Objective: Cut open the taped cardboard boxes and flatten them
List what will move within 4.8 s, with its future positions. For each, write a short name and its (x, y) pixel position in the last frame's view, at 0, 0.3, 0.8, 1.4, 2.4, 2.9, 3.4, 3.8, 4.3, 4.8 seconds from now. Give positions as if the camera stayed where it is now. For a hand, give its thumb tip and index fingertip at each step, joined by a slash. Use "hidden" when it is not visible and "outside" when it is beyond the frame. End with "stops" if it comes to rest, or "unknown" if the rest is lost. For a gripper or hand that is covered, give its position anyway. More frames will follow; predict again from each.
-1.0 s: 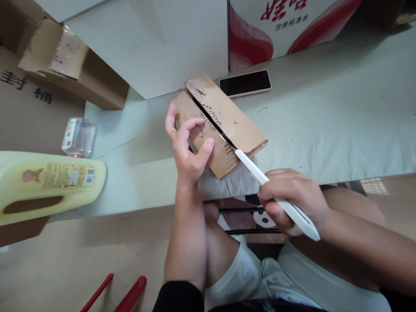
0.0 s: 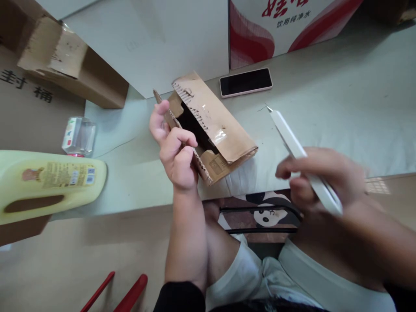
small brown cardboard box: (208, 128) (205, 129) (204, 131) (221, 131) (239, 127) (242, 126) (240, 126) (242, 124) (215, 122) (201, 121)
white utility knife: (304, 160) (279, 125) (284, 126) hidden hidden hidden hidden hidden (275, 112) (275, 112)
left hand: (189, 145)/(196, 146) (187, 146)/(190, 152) (190, 148)/(190, 148) (211, 156)/(207, 157) (213, 153)/(207, 153) (216, 153)/(210, 154) (215, 154)/(206, 155) (214, 153)/(203, 152) unknown
right hand: (271, 173)/(264, 175) (270, 136)/(268, 130) (269, 140)/(276, 139) (235, 150)/(217, 141) (283, 118)/(285, 114) (312, 109)/(289, 114) (293, 122)/(285, 117) (309, 113)/(288, 117) (290, 116)/(268, 109) (256, 123)/(251, 124)

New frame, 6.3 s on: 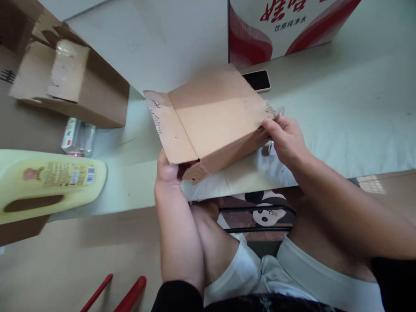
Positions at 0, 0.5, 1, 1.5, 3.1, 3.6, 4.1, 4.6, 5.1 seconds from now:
small brown cardboard box: (211, 120) (221, 127) (215, 125) (232, 149) (306, 80) outside (380, 3) stops
right hand: (258, 119)/(260, 129) (277, 116)/(274, 125) (287, 105)/(284, 119) (296, 108)/(282, 118) (338, 132)/(347, 131) outside (344, 70)/(343, 68) (188, 107)/(180, 104) (80, 129)/(78, 127)

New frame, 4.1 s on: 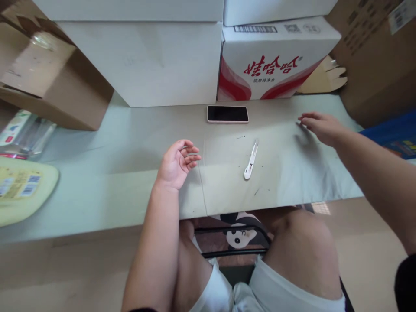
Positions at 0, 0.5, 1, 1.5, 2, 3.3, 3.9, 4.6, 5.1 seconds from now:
taped brown cardboard box: (51, 78) (51, 78) (51, 78) (51, 78) (41, 68) (208, 174) (221, 158) (218, 169) (199, 182)
left hand: (182, 141)/(189, 145) (134, 148)/(143, 148) (85, 167)/(95, 170) (77, 172)/(89, 176) (58, 177)/(70, 182) (95, 166)/(140, 151) (184, 169)/(173, 151) (184, 179)/(179, 160) (149, 196)/(148, 177)
right hand: (299, 121)/(298, 120) (176, 127)/(168, 122) (38, 130)/(36, 127) (79, 132)/(61, 115) (29, 136)/(8, 116) (264, 184)/(260, 166) (272, 164)/(282, 137) (279, 176)/(271, 169) (269, 177)/(242, 168)

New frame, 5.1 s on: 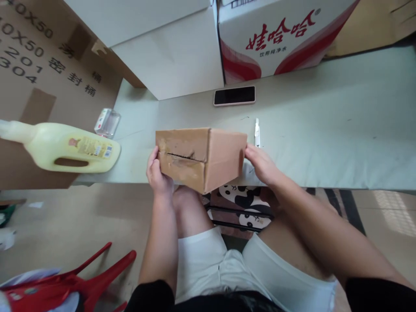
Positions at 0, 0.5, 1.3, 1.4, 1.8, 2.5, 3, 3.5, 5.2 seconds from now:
white utility knife: (257, 135) (257, 135) (257, 135) (257, 135) (259, 135) (265, 123) (297, 139) hidden (239, 155)
taped brown cardboard box: (202, 158) (223, 137) (215, 145) (216, 146) (217, 147) (221, 152) (231, 142) (232, 141) hidden
left hand: (155, 157)/(159, 147) (218, 170)/(216, 180) (194, 161)/(205, 146) (194, 161)/(205, 146) (197, 163)/(206, 147) (228, 185)/(230, 161) (253, 170)/(244, 150) (245, 170)/(245, 152) unknown
right hand: (245, 148)/(229, 143) (257, 164)/(237, 141) (258, 141)/(242, 142) (256, 133)/(246, 133) (259, 146)/(255, 141) (271, 136)/(273, 126) (299, 153)/(309, 149) unknown

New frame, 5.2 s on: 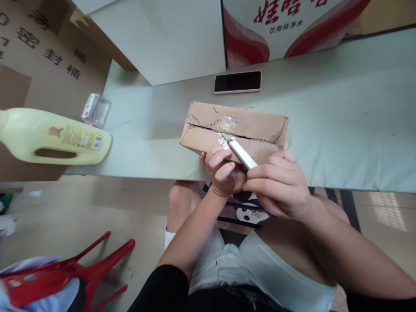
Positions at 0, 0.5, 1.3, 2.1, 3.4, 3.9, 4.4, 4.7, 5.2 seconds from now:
white utility knife: (242, 154) (271, 149) (284, 113) (279, 121) stops
taped brown cardboard box: hidden (237, 135) (229, 147) (193, 137) (213, 140) (210, 163) (206, 168) (200, 156) (207, 156)
right hand: (252, 185)/(242, 190) (276, 176)/(267, 185) (275, 133)/(268, 129) (231, 150)/(230, 139) (248, 141)/(253, 151) (251, 156)/(248, 160) (252, 152)/(245, 155) (250, 143)/(247, 144) (251, 143)/(251, 127)

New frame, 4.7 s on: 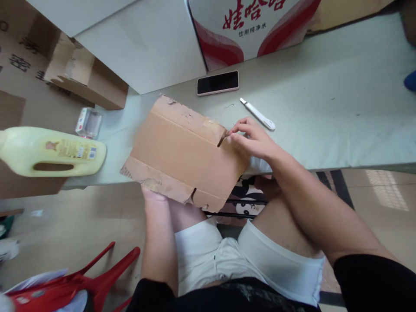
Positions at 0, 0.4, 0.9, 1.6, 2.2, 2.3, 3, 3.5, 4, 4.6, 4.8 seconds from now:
taped brown cardboard box: (185, 154) (192, 153) (207, 102) (269, 64) outside outside outside hidden hidden hidden hidden
left hand: (140, 166)/(151, 156) (128, 165)/(150, 149) (170, 118)/(173, 115) (157, 113)/(163, 117) (156, 113)/(163, 120) (155, 112)/(162, 120) (130, 128)/(141, 134) (170, 198)/(162, 187) (180, 216)/(161, 203) (220, 257)/(226, 244) (203, 239)/(212, 241)
right hand: (229, 137)/(228, 139) (232, 137)/(232, 123) (253, 114)/(255, 115) (293, 122)/(303, 128) (381, 11)/(394, 27) (348, 20)/(354, 29) (301, 199)/(315, 182) (306, 232)/(339, 208) (306, 230)/(338, 203) (309, 231)/(340, 205) (309, 231)/(342, 206)

